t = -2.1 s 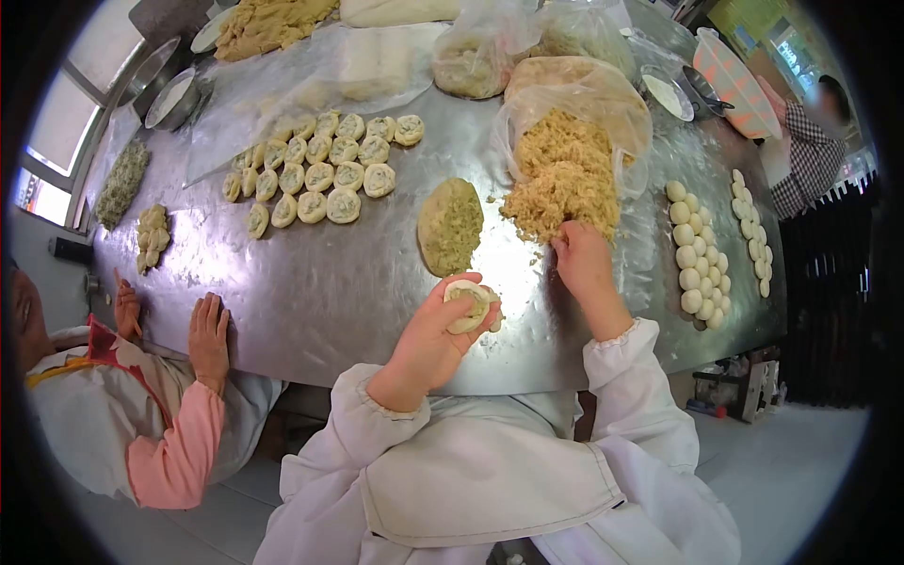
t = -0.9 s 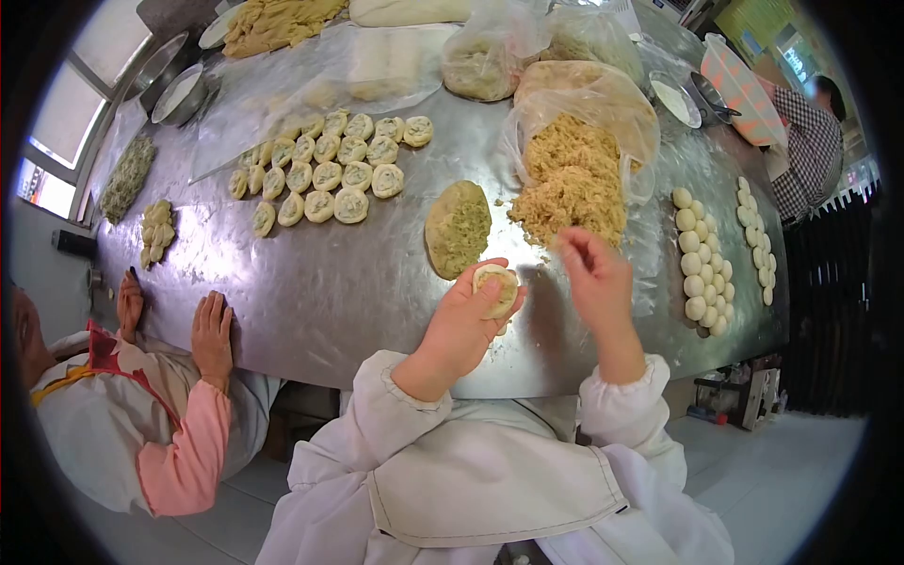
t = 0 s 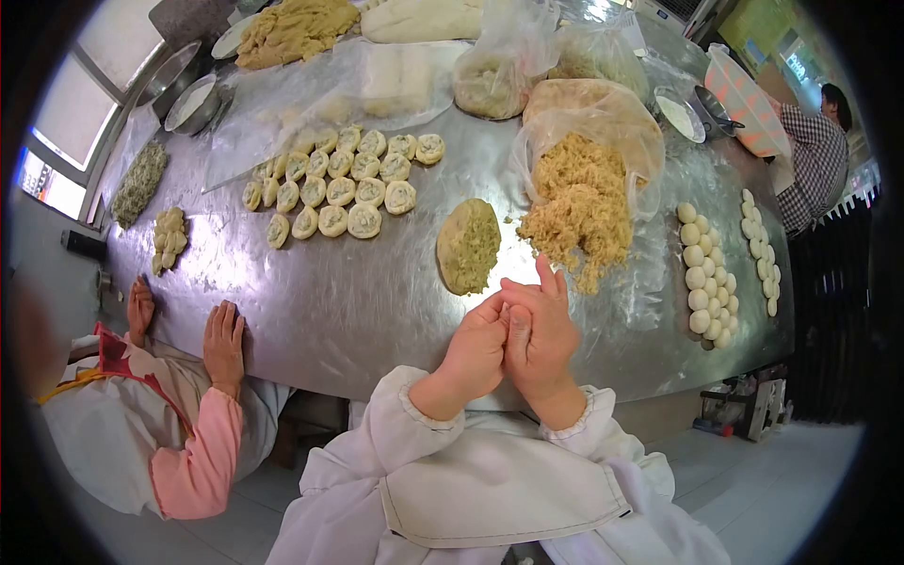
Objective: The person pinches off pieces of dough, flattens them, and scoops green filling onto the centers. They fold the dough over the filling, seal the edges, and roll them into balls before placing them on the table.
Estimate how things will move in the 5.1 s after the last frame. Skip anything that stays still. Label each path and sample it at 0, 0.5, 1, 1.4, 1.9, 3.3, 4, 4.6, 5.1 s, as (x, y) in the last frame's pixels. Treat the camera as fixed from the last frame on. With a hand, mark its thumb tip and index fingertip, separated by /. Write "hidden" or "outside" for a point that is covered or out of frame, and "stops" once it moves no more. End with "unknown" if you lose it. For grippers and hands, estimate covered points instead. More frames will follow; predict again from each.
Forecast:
filled dough piece: (506, 316) (510, 324) (514, 332) hidden hidden (429, 356) (456, 327) (467, 349) (716, 325)
left hand: (513, 306)/(529, 286) (517, 310)/(530, 283) (528, 359)/(499, 261) (530, 407)/(549, 323) (535, 409)/(543, 333) (439, 331)/(455, 343) (359, 296)/(419, 257) (454, 320)/(482, 322) (489, 312)/(504, 282)
right hand: (518, 304)/(510, 293) (545, 293)/(531, 258) (511, 309)/(517, 279) (503, 304)/(537, 250) (495, 331)/(520, 278) (489, 339)/(489, 321) (462, 337)/(457, 314) (472, 333)/(451, 341) (724, 323)/(707, 314)

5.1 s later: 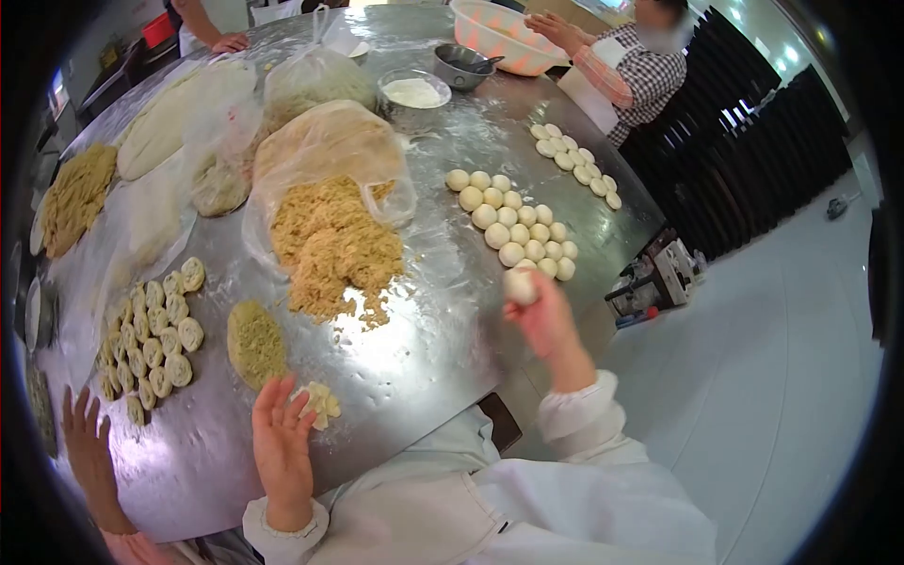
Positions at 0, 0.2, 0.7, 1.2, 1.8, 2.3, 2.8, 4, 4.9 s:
filled dough piece: (520, 285) (590, 269) (580, 267) stops
filled dough piece: (136, 410) (136, 410) (136, 410) (136, 410) (137, 415) (216, 453) (261, 430) (287, 421) (305, 389)
left hand: (257, 424)/(272, 380) (275, 420)/(289, 389) (278, 423)/(296, 398) (160, 438)/(145, 447) (138, 404)/(128, 408) (201, 450)/(200, 433) (241, 422)/(249, 404) (274, 414)/(279, 393) (287, 382)/(299, 363)
right hand: (538, 270)/(515, 272) (592, 256)/(599, 265) (588, 243)/(592, 254) (405, 348)/(397, 351) (337, 385)/(339, 377) (271, 395)/(261, 366) (283, 393)/(285, 386) (353, 328)/(348, 317) (326, 342)/(325, 333)

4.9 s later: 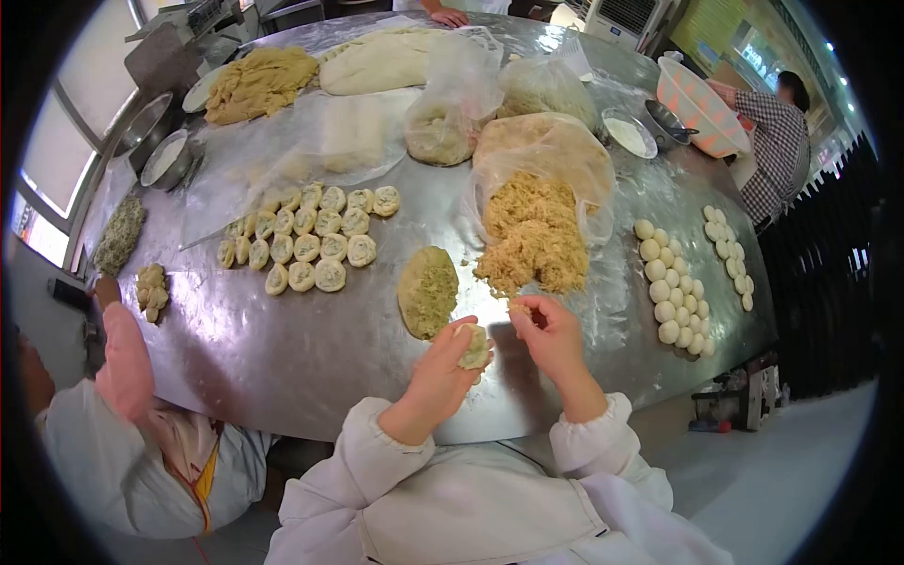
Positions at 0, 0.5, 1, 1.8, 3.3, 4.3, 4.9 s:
filled dough piece: (470, 346) (468, 333) (472, 339) (484, 336) hidden (415, 413) (389, 419)
left hand: (462, 332)/(476, 321) (467, 324)/(472, 309) (468, 324)/(488, 314) (491, 332)/(503, 320) (507, 418)/(510, 368) (429, 391)/(445, 403) (367, 360)/(382, 406)
right hand: (513, 314)/(513, 307) (487, 339)/(482, 326) (476, 366)/(494, 305) (503, 323)/(494, 307) (465, 351)/(470, 307) (466, 373)/(460, 360) (441, 381)/(435, 375)

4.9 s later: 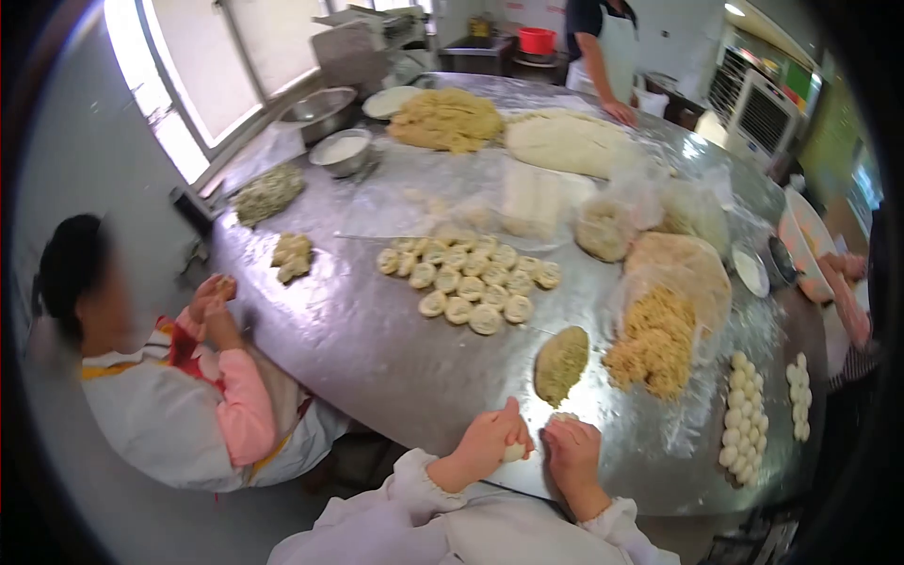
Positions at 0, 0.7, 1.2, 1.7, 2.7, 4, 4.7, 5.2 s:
filled dough piece: (513, 451) (538, 436) (538, 450) (535, 442) (555, 446) (782, 406) (764, 404) hidden
left hand: (512, 399)/(507, 439) (516, 403)/(547, 418) (536, 433)/(559, 430) (553, 437)/(570, 425) (555, 422)/(571, 421) (599, 436)/(604, 435) (568, 446)/(575, 443) (457, 370)/(447, 355)
right hand: (550, 437)/(549, 430) (531, 443)/(541, 418) (551, 459)/(536, 431) (565, 446)/(543, 432) (570, 443)/(542, 431) (782, 400)/(782, 408) (769, 395)/(767, 403) (746, 384)/(754, 373)

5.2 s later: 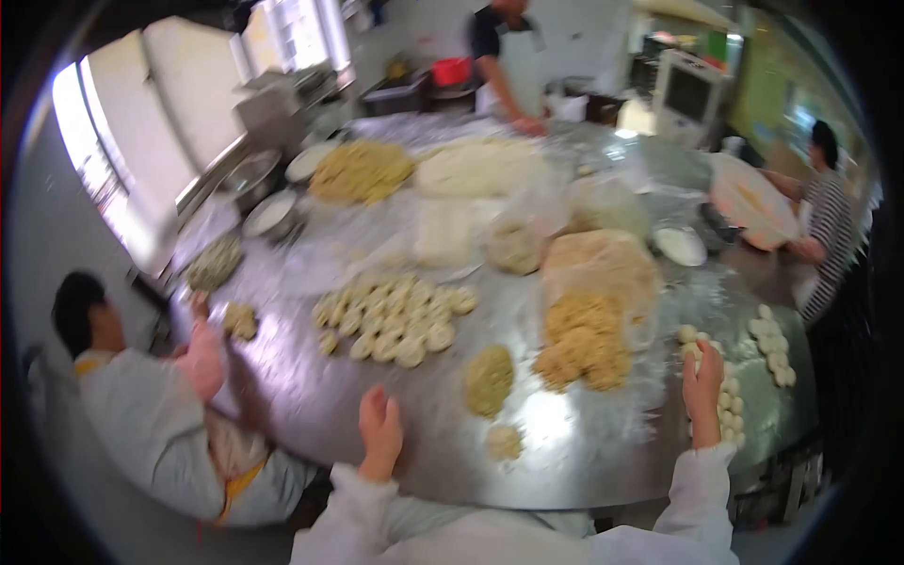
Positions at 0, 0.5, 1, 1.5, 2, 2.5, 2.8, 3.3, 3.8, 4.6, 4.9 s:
filled dough piece: (328, 343) (322, 342) (336, 366) (434, 433) (461, 437) (457, 433) (458, 432) (459, 430) (457, 439) (452, 439) (450, 448)
left hand: (391, 401)/(380, 389) (322, 334)/(309, 337) (338, 360)/(333, 355) (420, 418)/(437, 414) (462, 428)/(470, 421) (458, 426)/(468, 415) (441, 415)/(468, 410) (450, 421)/(463, 411) (458, 434)/(465, 423) (448, 432)/(459, 420) (445, 432)/(456, 420)
right hand: (691, 356)/(699, 343) (524, 444)/(528, 434) (520, 418)/(526, 408) (491, 374)/(490, 354) (494, 386)/(499, 379) (485, 406)/(483, 397) (459, 430)/(458, 417) (494, 389)/(496, 377) (485, 388)/(484, 380) (448, 439)/(446, 435) (453, 443)/(450, 430)

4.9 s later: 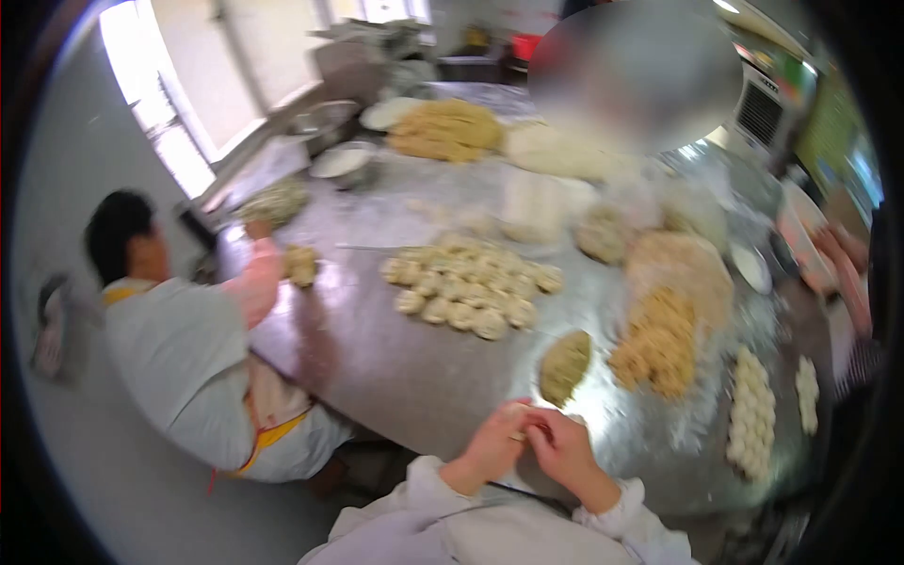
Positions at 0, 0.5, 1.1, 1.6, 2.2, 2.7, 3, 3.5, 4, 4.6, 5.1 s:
filled dough piece: (520, 431) (537, 425) (552, 431) (559, 435) (599, 408) (592, 407) (591, 410) (588, 414) (592, 421) (606, 406) (579, 422)
clump of golden filling: hidden hidden (632, 390) (651, 392) (611, 399) (595, 404) (590, 404) (591, 412) hidden hidden hidden
left hand: (522, 414)/(533, 403) (542, 416)/(548, 406) (556, 423)/(564, 414) (563, 426)/(574, 421) (596, 386)/(611, 386) (597, 403)/(602, 389) (594, 404)/(604, 396) (588, 400)/(600, 395) (600, 420)/(612, 410) (596, 409)/(611, 393) (579, 405)/(574, 366)
right hand: (533, 427)/(533, 414) (627, 382)/(639, 366) (637, 396)/(645, 383) (658, 396)/(658, 388) (611, 409)/(614, 395) (633, 399)/(640, 386) (606, 418)/(606, 398) (604, 426)/(624, 389) (594, 421)/(598, 406) (641, 382)/(622, 367) (597, 396)/(587, 393)

